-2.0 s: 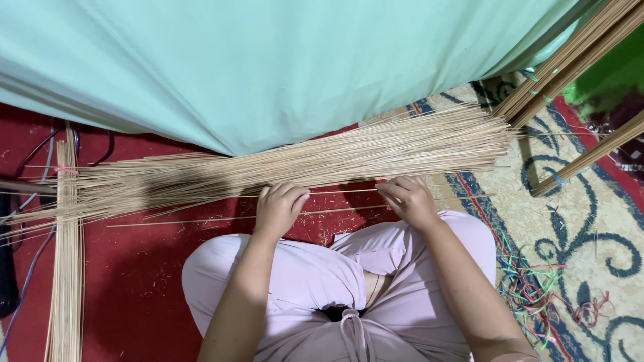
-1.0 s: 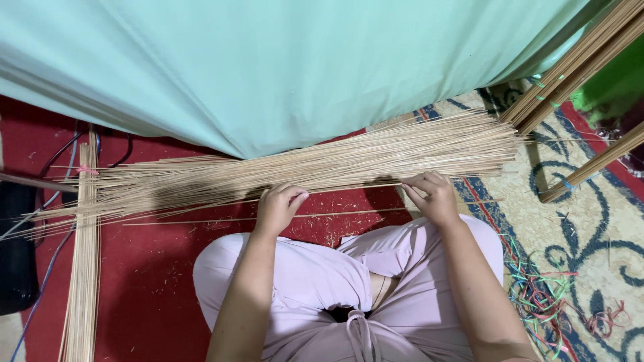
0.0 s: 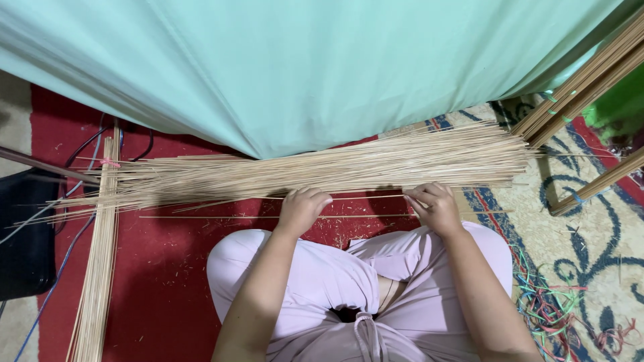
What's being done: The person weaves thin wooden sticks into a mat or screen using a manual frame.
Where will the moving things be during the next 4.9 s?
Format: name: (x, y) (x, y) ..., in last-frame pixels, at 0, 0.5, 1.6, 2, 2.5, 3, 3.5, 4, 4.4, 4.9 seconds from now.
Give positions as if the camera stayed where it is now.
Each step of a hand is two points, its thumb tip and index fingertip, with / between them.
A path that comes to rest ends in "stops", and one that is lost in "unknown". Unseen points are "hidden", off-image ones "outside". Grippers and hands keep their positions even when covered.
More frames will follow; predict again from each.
thin wooden stick: (327, 199) (343, 192) (375, 189) (388, 193) (377, 192) (380, 192) (370, 191) (346, 198) (326, 192) (295, 198)
left hand: (329, 201)/(328, 201) (322, 194)/(322, 192) (320, 193)/(320, 190) (324, 195)/(325, 194) (321, 193)/(320, 190) (297, 188)/(296, 185) (248, 190)/(249, 193) (321, 203)/(323, 201) (301, 196)/(298, 196) (312, 200)/(311, 200)
right hand: (406, 197)/(405, 195) (425, 192)/(424, 189) (415, 191)/(414, 190) (409, 198)/(406, 194) (411, 197)/(407, 197) (456, 189)/(453, 187) (471, 195)/(469, 192) (395, 204)/(389, 198) (417, 196)/(413, 193) (407, 201)/(405, 197)

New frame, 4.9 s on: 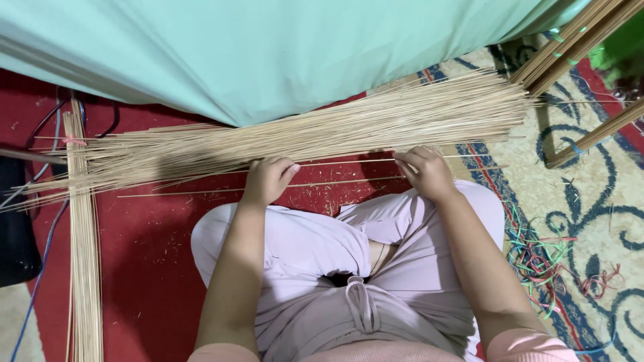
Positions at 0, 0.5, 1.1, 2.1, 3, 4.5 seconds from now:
thin wooden stick: (277, 167) (283, 169) (309, 171) (325, 182) stops
thin wooden stick: hidden hidden hidden hidden (337, 152) (301, 158)
left hand: (296, 168)/(295, 167) (303, 172)/(305, 168) (279, 177)/(280, 179) (291, 163)/(295, 163) (299, 158)/(299, 159) (250, 169)/(245, 170)
right hand: (398, 162)/(395, 158) (403, 159)/(402, 155) (437, 161)/(436, 159) (413, 163)/(412, 158) (406, 150)/(403, 146) (431, 153)/(429, 149)

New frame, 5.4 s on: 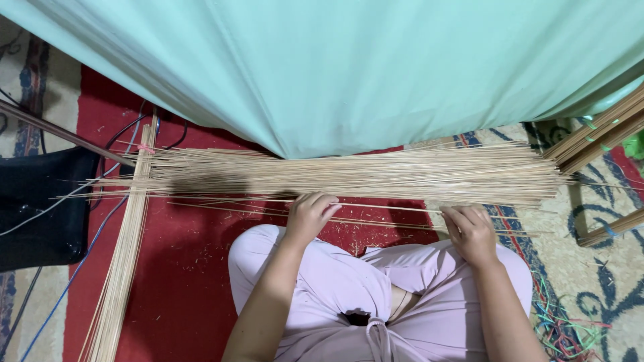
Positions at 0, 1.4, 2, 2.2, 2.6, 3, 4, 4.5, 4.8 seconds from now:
thin wooden stick: (347, 204) (422, 205) (420, 209) (429, 210) (392, 205) (440, 217) (403, 195) (402, 204) (407, 199)
left hand: (339, 205)/(337, 202) (332, 201)/(330, 199) (341, 205)/(340, 203) (344, 207)/(344, 204) (345, 205)/(346, 203) (347, 208)/(348, 206) (286, 178)/(287, 177) (340, 198)/(334, 196) (309, 184)/(308, 186)
right hand: (445, 214)/(441, 210) (453, 211)/(451, 208) (444, 213)/(438, 210) (441, 212)/(436, 208) (434, 215)/(428, 209) (423, 217)/(419, 213) (483, 213)/(479, 213) (452, 213)/(447, 209) (460, 210)/(455, 206)

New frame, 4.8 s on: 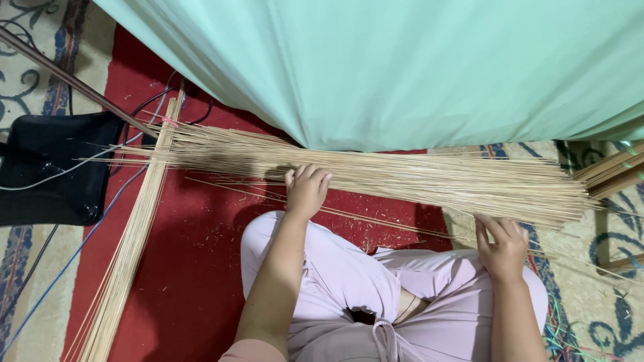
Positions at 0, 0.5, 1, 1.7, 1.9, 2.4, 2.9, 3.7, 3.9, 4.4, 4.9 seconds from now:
thin wooden stick: (428, 203) (432, 204) (435, 206) (427, 203) (422, 211) (421, 201) (416, 200) (353, 191) (339, 183) (333, 183) (333, 183)
left hand: (330, 176)/(328, 178) (345, 185)/(341, 183) (347, 188)/(344, 187) (340, 182)/(336, 180) (362, 197)/(357, 195) (348, 184)/(340, 182) (349, 182)/(338, 189) (355, 193)/(349, 191) (350, 188)/(345, 187) (336, 187)/(329, 186) (335, 188)/(329, 187)
right hand: (481, 221)/(476, 216) (471, 220)/(469, 217) (469, 220)/(468, 218) (472, 219)/(472, 218) (455, 220)/(452, 217) (474, 217)/(475, 214) (484, 220)/(494, 216) (465, 219)/(463, 216) (472, 217)/(475, 213) (473, 222)/(476, 220) (474, 222)/(478, 221)

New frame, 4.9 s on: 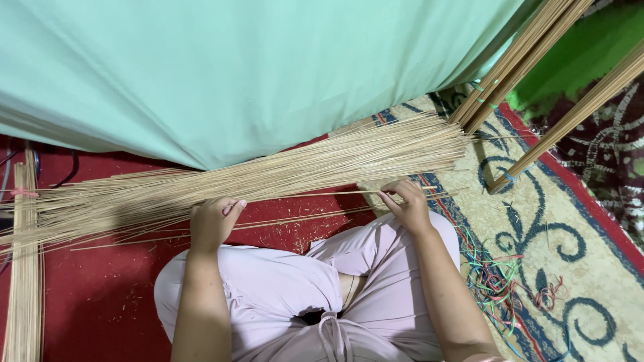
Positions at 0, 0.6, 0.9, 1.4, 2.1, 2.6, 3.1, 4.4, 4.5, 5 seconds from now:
thin wooden stick: (236, 201) (235, 203) (234, 202) (235, 200) (253, 202) (255, 208) (262, 205) (281, 219) (280, 220) (282, 215)
left hand: (243, 204)/(236, 206) (243, 205)/(236, 210) (243, 205)/(237, 209) (249, 203)/(244, 201) (256, 203)/(251, 201) (266, 204)/(263, 206) (262, 203)/(261, 206) (228, 225)/(227, 225) (230, 223)/(229, 227) (256, 197)/(253, 190)
right hand: (379, 192)/(382, 190) (377, 192)/(380, 191) (376, 192)/(376, 190) (376, 192)/(375, 192) (370, 196)/(366, 192) (380, 196)/(378, 192) (373, 198)/(371, 193) (365, 203)/(366, 202) (365, 206)/(365, 204) (354, 172)/(352, 165)

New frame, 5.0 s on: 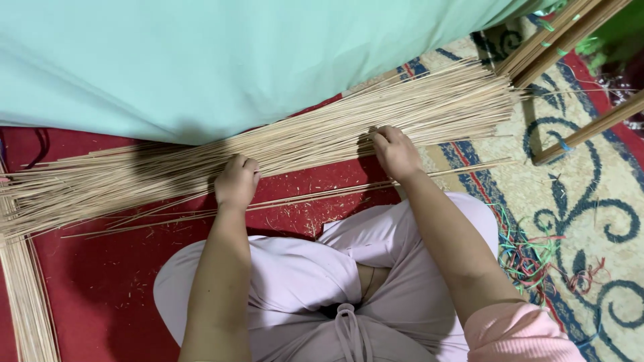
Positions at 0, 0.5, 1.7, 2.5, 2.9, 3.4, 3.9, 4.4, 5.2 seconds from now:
thin wooden stick: hidden (286, 153) (258, 198) (236, 216) (230, 219) stops
left hand: (259, 177)/(254, 169) (258, 172)/(256, 166) (245, 206)/(235, 209) (245, 215)/(231, 217) (239, 219)/(220, 232) (242, 216)/(220, 235) (241, 214)/(223, 230) (241, 213)/(223, 236) (239, 214)/(219, 236)
right hand: (374, 145)/(372, 137) (371, 140)/(372, 135) (370, 178)/(369, 173) (414, 180)/(428, 169) (416, 179)/(425, 171) (416, 180)/(415, 175) (417, 179)/(413, 177) (419, 177)/(419, 177) (418, 177)/(421, 178)

